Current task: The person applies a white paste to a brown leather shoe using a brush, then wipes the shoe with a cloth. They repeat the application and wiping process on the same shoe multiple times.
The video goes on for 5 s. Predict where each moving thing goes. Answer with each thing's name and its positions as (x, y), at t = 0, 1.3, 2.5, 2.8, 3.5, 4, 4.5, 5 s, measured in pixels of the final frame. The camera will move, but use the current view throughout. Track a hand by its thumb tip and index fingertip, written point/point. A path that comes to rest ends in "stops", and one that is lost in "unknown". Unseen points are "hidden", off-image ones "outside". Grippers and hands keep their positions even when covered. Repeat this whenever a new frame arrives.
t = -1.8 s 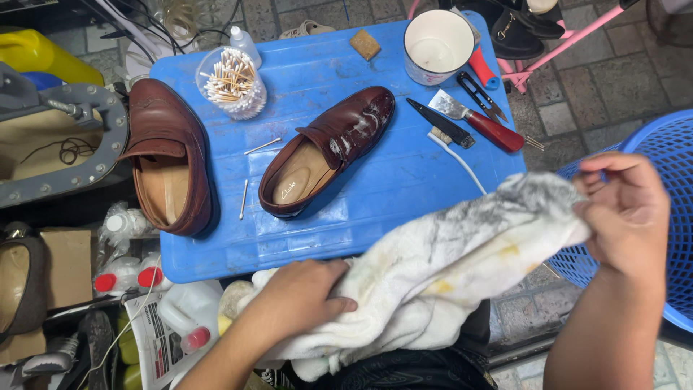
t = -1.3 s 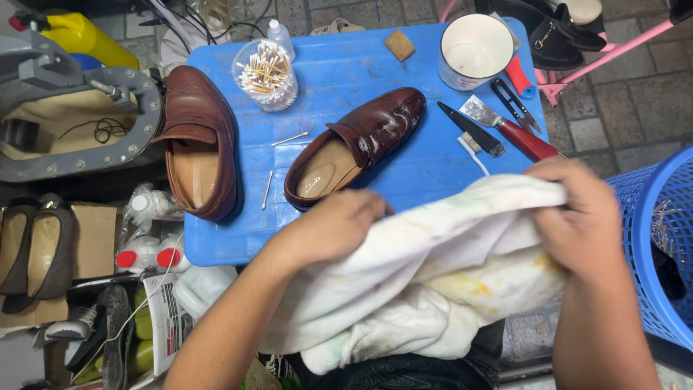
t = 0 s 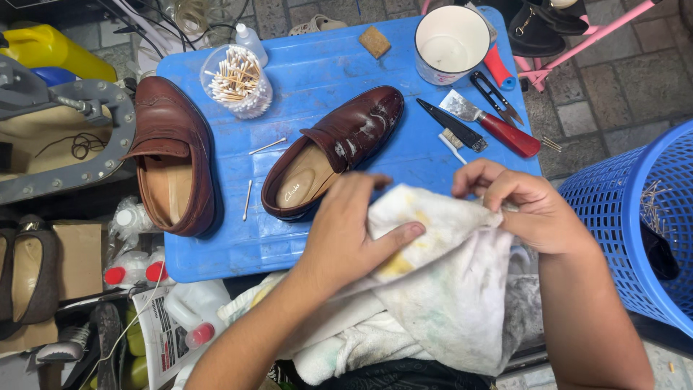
stained white cloth: (417, 287) (407, 272) (374, 271) (375, 265) (366, 282) (363, 284) (361, 284) (370, 277)
left hand: (415, 228)/(387, 186) (402, 207)/(396, 202) (325, 137)/(342, 146) (326, 140)/(343, 147) (320, 132)/(342, 141) (320, 135)/(343, 144) (321, 138)/(341, 145) (330, 168)/(312, 172)
right hand: (489, 220)/(492, 213) (489, 148)/(462, 145) (376, 159)/(377, 140) (409, 142)/(415, 111) (366, 192)/(343, 177) (363, 192)/(341, 179) (373, 182)/(349, 169) (382, 166)/(361, 138)

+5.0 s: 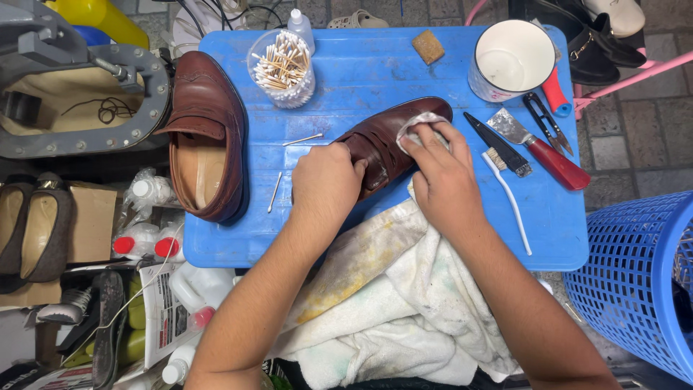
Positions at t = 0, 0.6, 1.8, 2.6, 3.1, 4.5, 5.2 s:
stained white cloth: (395, 287) (396, 289) (396, 276) (381, 298) (375, 296) (367, 303) (378, 299)
brown leather loafer: (374, 154) (372, 154) (372, 146) (366, 155) (359, 157) (364, 152) (364, 153)
left hand: (364, 166)/(343, 167) (363, 169)/(342, 153) (377, 181)/(371, 175) (336, 177)/(364, 115) (327, 187)/(367, 119) (265, 132)/(368, 105) (275, 149)/(364, 106)
right hand: (422, 170)/(404, 138) (417, 164)/(399, 131) (454, 152)/(462, 119) (394, 198)/(376, 163) (400, 172)/(391, 131) (345, 262)/(334, 245) (383, 198)/(376, 180)

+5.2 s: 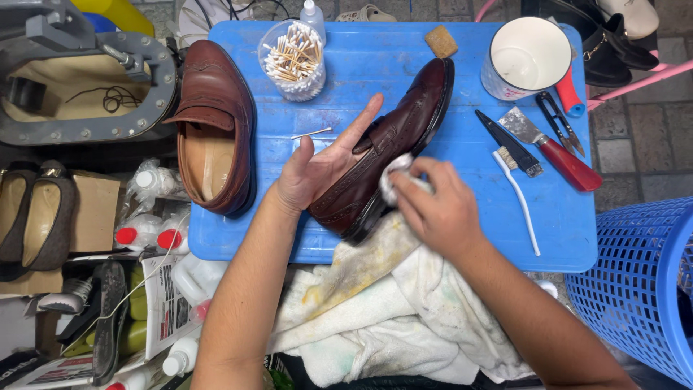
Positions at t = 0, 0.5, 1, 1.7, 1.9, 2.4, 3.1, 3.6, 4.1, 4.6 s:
stained white cloth: (390, 298) (413, 271) (409, 269) (380, 293) (382, 294) (377, 308) (397, 324) stops
brown leather loafer: (384, 149) (385, 153) (380, 152) (372, 147) (374, 146) (383, 163) (407, 167) (412, 151) (411, 150) (413, 160)
left hand: (297, 142)/(384, 102) (319, 148)/(390, 103) (312, 147)/(376, 97) (357, 159)/(370, 106) (357, 164)/(359, 114) (344, 184)/(349, 121) (353, 191)/(370, 128) (361, 180)/(335, 136) (386, 202)/(318, 126) (326, 155)/(341, 165)
right hand: (398, 196)/(392, 177) (458, 89)/(456, 81) (449, 79)/(450, 66) (375, 194)/(368, 180) (400, 183)/(398, 171) (425, 371)/(393, 351) (452, 192)/(437, 146) (460, 141)/(428, 128) (496, 136)/(434, 121) (490, 137)/(431, 122)

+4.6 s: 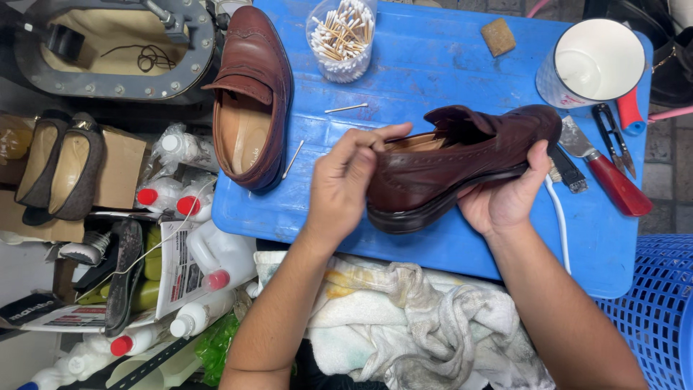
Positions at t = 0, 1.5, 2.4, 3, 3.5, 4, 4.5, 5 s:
brown leather loafer: (460, 160) (436, 167) (439, 188) (452, 197) (440, 163) (436, 148) (411, 168) (411, 175)
white toothbrush: (559, 211) (559, 211) (559, 211) (559, 211) (559, 211) (559, 211) (583, 202) (625, 60)
left hand: (373, 147)/(383, 159) (360, 223)/(348, 213) (405, 259)/(361, 181) (373, 177)/(384, 97) (452, 180)/(402, 112) (418, 210)/(408, 95) (397, 227)/(424, 153) (408, 231)/(392, 154)
right hand: (550, 144)/(480, 120) (580, 135)/(536, 116) (570, 142)/(537, 113) (568, 218)/(505, 197) (430, 227)/(416, 193) (497, 223)/(506, 217) (589, 218)/(597, 212) (648, 70)/(636, 61)

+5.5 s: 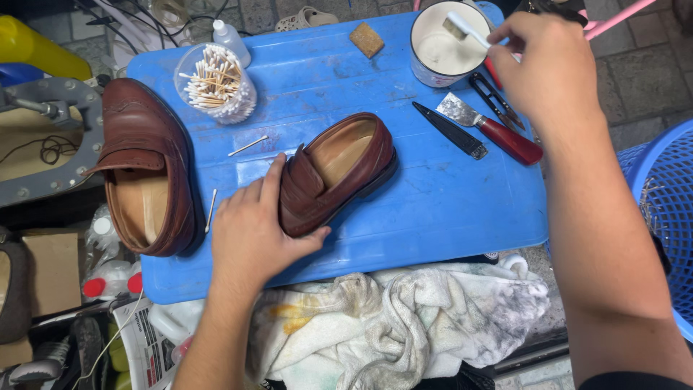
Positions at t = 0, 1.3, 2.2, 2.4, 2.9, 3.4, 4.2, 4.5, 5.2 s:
brown leather loafer: (319, 186) (320, 191) (321, 185) (319, 197) (319, 195) (316, 195) (318, 195) (317, 194) (314, 171)
white toothbrush: (479, 39) (411, 153) (407, 149) (414, 163) (412, 157) (407, 180) (460, 103) (465, 52) (375, 156)
left hand: (325, 236)/(277, 153) (330, 240)/(283, 163) (327, 239)/(281, 158) (333, 239)/(286, 169) (331, 233)/(287, 168) (331, 237)/(288, 170) (331, 236)/(288, 170) (339, 250)/(282, 167) (322, 222)/(289, 175)
right hand: (498, 54)/(498, 41) (419, 175)/(418, 163) (414, 164)/(417, 157) (424, 175)/(423, 167) (425, 174)/(426, 162) (421, 198)/(422, 191) (475, 117)/(475, 102) (491, 54)/(488, 50) (390, 175)/(383, 163)

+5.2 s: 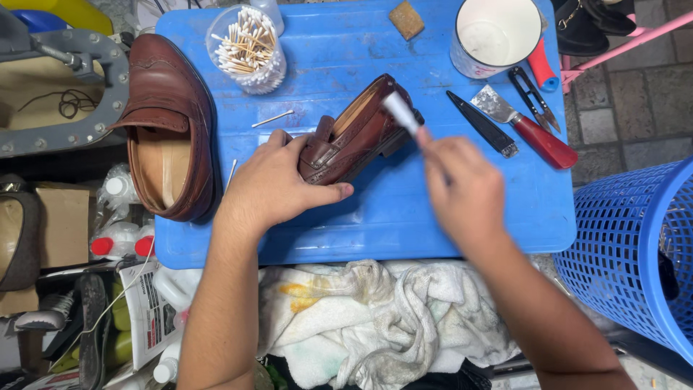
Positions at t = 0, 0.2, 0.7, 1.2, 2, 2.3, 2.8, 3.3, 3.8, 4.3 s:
white toothbrush: (420, 134) (425, 128) (400, 158) (435, 118) (422, 122) (433, 107) (361, 177) (413, 138) (376, 180) (426, 138)
right hand: (422, 158)/(417, 143) (432, 148)/(427, 128) (412, 173)/(409, 163) (442, 131)/(436, 118) (424, 150)/(414, 131) (432, 130)/(425, 115) (377, 200)/(365, 181) (422, 161)/(418, 142) (382, 201)/(377, 188) (430, 156)/(430, 140)

